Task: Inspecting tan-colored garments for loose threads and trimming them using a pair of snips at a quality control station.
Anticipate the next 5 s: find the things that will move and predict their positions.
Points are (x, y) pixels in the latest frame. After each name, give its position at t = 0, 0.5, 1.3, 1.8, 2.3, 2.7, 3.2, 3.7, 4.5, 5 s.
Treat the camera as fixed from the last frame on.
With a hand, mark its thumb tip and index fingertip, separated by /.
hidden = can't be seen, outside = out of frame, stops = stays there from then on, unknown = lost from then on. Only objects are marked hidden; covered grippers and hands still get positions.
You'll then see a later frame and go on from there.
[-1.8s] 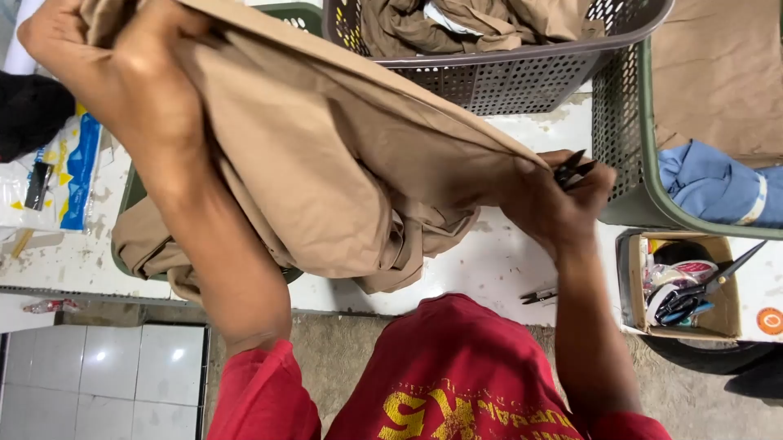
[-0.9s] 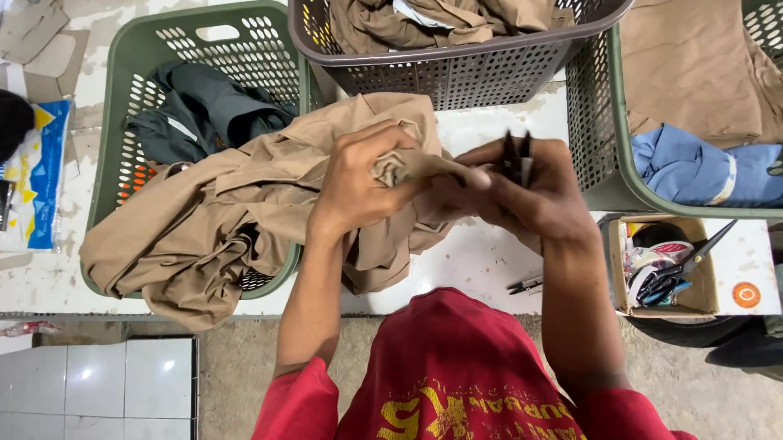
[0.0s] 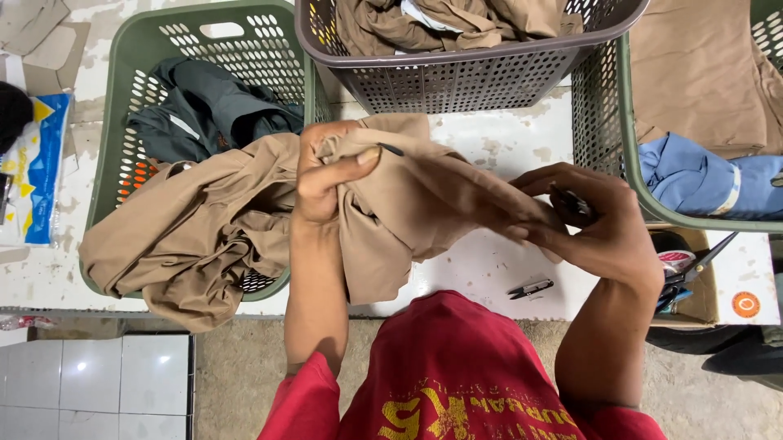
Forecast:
tan trousers: (404, 202) (476, 200) (444, 203) (434, 198) (436, 196) (425, 202) (419, 202) (428, 198) (453, 209) (450, 217)
black thread snips: (569, 205) (702, 197) (564, 178) (503, 233) (510, 218) (515, 207) (533, 218) (562, 203) (535, 147) (516, 131)
left hand: (376, 160)/(372, 161) (354, 132)/(377, 89) (385, 147)/(375, 159) (426, 181)/(415, 174) (432, 181)/(421, 188) (422, 206)/(407, 187) (420, 235)/(413, 205) (472, 234)/(468, 196) (434, 209)/(434, 179) (442, 190)/(448, 172)
right hand: (522, 226)/(520, 192) (684, 221)/(628, 159) (527, 162)/(545, 197) (474, 219)/(476, 229) (455, 232)/(461, 221) (472, 195)/(471, 197) (496, 203)/(492, 210) (531, 201)/(532, 209) (494, 164)/(505, 180) (485, 158)/(496, 170)

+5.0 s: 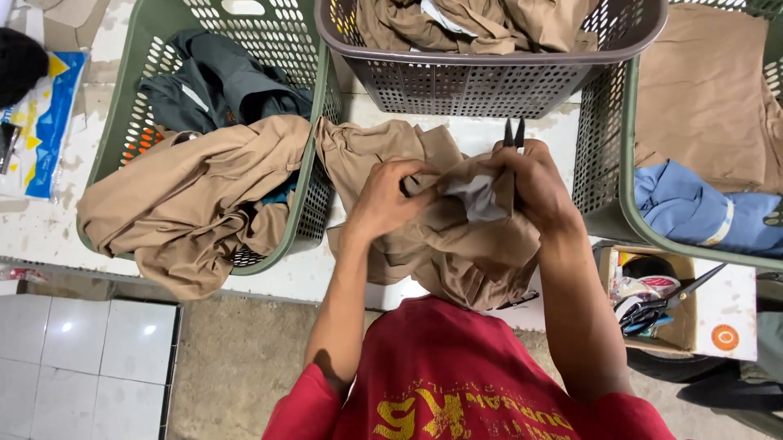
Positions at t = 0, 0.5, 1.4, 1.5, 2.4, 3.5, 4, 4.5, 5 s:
tan trousers: (440, 214) (426, 213) (428, 213) (431, 210) (417, 199) (426, 186) (425, 201) (418, 200) (418, 199)
black thread snips: (514, 137) (507, 130) (505, 150) (511, 159) (495, 206) (407, 220) (459, 203) (508, 187) (476, 179)
left hand: (437, 187)/(444, 170) (413, 200)/(417, 198) (418, 130)/(419, 144) (409, 120)/(416, 129) (391, 188)/(399, 188) (417, 217)/(422, 208) (364, 179)/(379, 170) (340, 189)/(342, 186) (422, 216)/(388, 174)
right hand: (481, 161)/(490, 173) (472, 145)/(493, 161) (467, 166)/(473, 168) (480, 182)/(489, 163) (480, 197)/(478, 192) (390, 215)/(389, 217) (458, 193)/(454, 185) (474, 179)/(473, 161) (448, 175)/(443, 164)

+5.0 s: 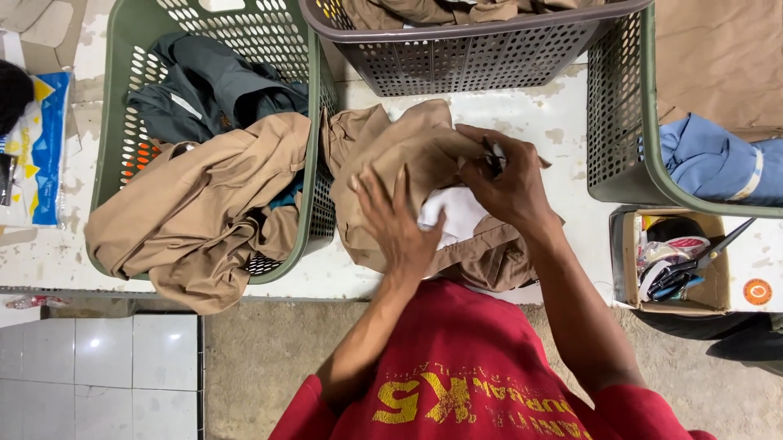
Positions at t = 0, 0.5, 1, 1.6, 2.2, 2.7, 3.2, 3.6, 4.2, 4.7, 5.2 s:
tan trousers: (434, 189) (450, 202) (434, 188) (443, 174) (454, 185) (475, 195) (474, 193) (468, 194) (448, 200) (457, 183) (454, 179)
black thread snips: (495, 161) (585, 105) (609, 148) (686, 71) (694, 50) (690, 57) (665, 24) (662, 20) (549, 152) (470, 245) (494, 231)
left hand: (438, 205)/(400, 167) (389, 151)/(392, 165) (284, 83)/(337, 78) (335, 95)/(316, 81) (338, 138)/(302, 173) (421, 187)/(430, 163) (439, 193)/(441, 186) (431, 204)/(393, 212) (450, 231)/(434, 222) (461, 231)/(434, 236) (449, 225)/(421, 240)
right hand: (464, 160)/(458, 149) (509, 115)/(530, 72) (559, 144)/(572, 175) (600, 66)/(623, 115) (623, 34)/(629, 45) (626, 42)/(672, 60) (597, 11)/(603, 36) (598, 5)/(607, 23) (439, 223)/(427, 183) (446, 220)/(440, 209) (441, 211)/(437, 212)

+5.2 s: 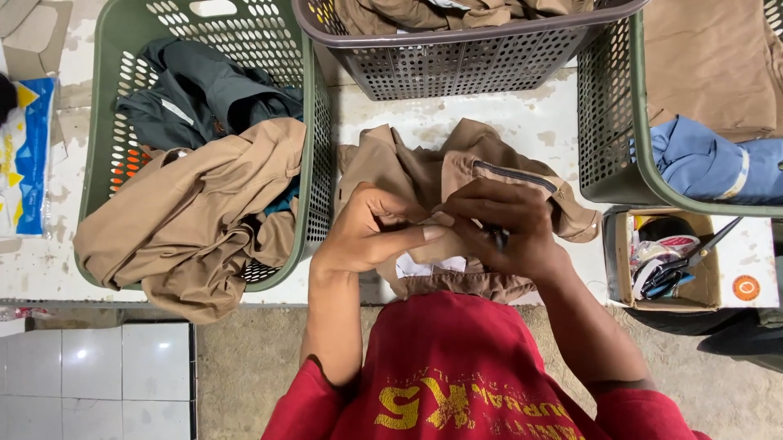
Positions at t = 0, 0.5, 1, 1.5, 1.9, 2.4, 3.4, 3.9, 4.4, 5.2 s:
tan trousers: (455, 183) (443, 201) (448, 196) (446, 196) (446, 194) (443, 192) (445, 190) (444, 190) (443, 192) (439, 197)
black thread snips: (495, 235) (484, 240) (468, 241) (464, 242) (464, 241) (468, 233) (466, 238) (468, 239) (493, 240) (516, 219)
left hand: (451, 230)/(423, 246) (429, 254)/(436, 258) (444, 260)/(454, 261) (443, 258)/(455, 264) (444, 256)/(453, 263) (438, 245)/(449, 249) (442, 245)/(460, 243) (446, 245)/(464, 242) (443, 237)/(461, 232) (431, 234)/(444, 232)
right hand: (442, 216)/(438, 217) (481, 249)/(466, 218) (471, 247)/(461, 232) (468, 246)/(453, 235) (466, 244)/(454, 233) (473, 238)/(461, 225) (477, 244)/(458, 227) (478, 245)/(464, 230) (494, 251)/(481, 222) (486, 212)/(502, 224)

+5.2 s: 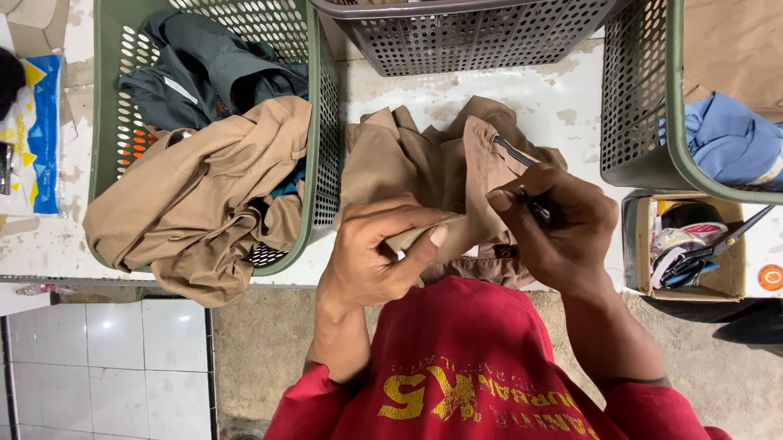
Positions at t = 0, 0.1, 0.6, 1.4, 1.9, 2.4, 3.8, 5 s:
tan trousers: (450, 186) (452, 185) (458, 176) (455, 172) (454, 174) (458, 174) (456, 167) (460, 197)
black thread snips: (533, 208) (534, 220) (481, 220) (478, 219) (478, 217) (482, 218) (480, 212) (561, 123)
left hand: (441, 225)/(454, 223) (440, 222)/(450, 219) (449, 223)/(460, 219) (455, 226)/(460, 220) (450, 224)/(458, 221) (448, 225)/(456, 221) (451, 217)/(459, 214) (418, 208)/(409, 196)
right hand: (501, 200)/(518, 213) (485, 215)/(501, 216) (486, 232)/(475, 201) (483, 223)/(475, 202) (482, 222)/(477, 206) (489, 225)/(481, 204) (483, 216)/(476, 203) (509, 147)/(515, 147)

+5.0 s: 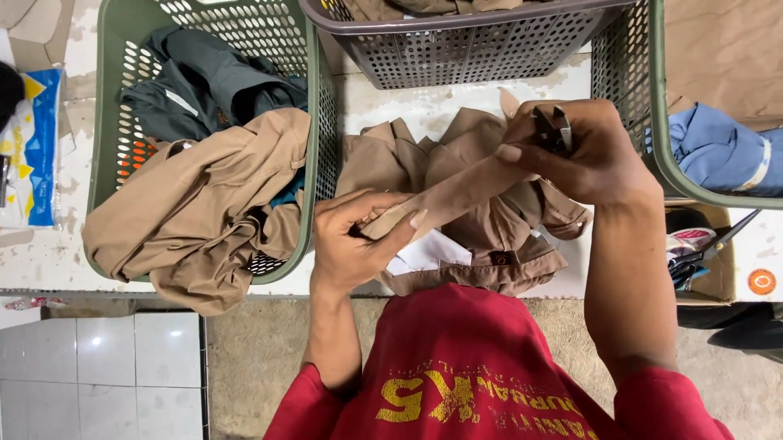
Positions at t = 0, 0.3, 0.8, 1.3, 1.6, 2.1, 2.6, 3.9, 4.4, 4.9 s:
tan trousers: (459, 202) (458, 207) (460, 210) (449, 204) (452, 204) (460, 212) (437, 197) (437, 188) stops
black thread snips: (553, 131) (574, 144) (543, 168) (559, 141) (534, 134) (514, 135) (475, 224) (474, 213) stops
left hand: (419, 212)/(409, 201) (386, 196)/(406, 199) (402, 219)/(403, 218) (328, 184)/(323, 203) (352, 178)/(347, 154) (441, 196)/(438, 201) (425, 227)/(434, 229) (441, 225)/(401, 267) (441, 222)/(404, 260) (440, 218)/(404, 259)
right hand: (504, 154)/(510, 154) (518, 165)/(525, 169) (499, 200)/(499, 183) (512, 170)/(510, 165) (495, 155)/(500, 160) (464, 161)/(462, 143) (475, 228)/(472, 196) (482, 223)/(471, 197) stops

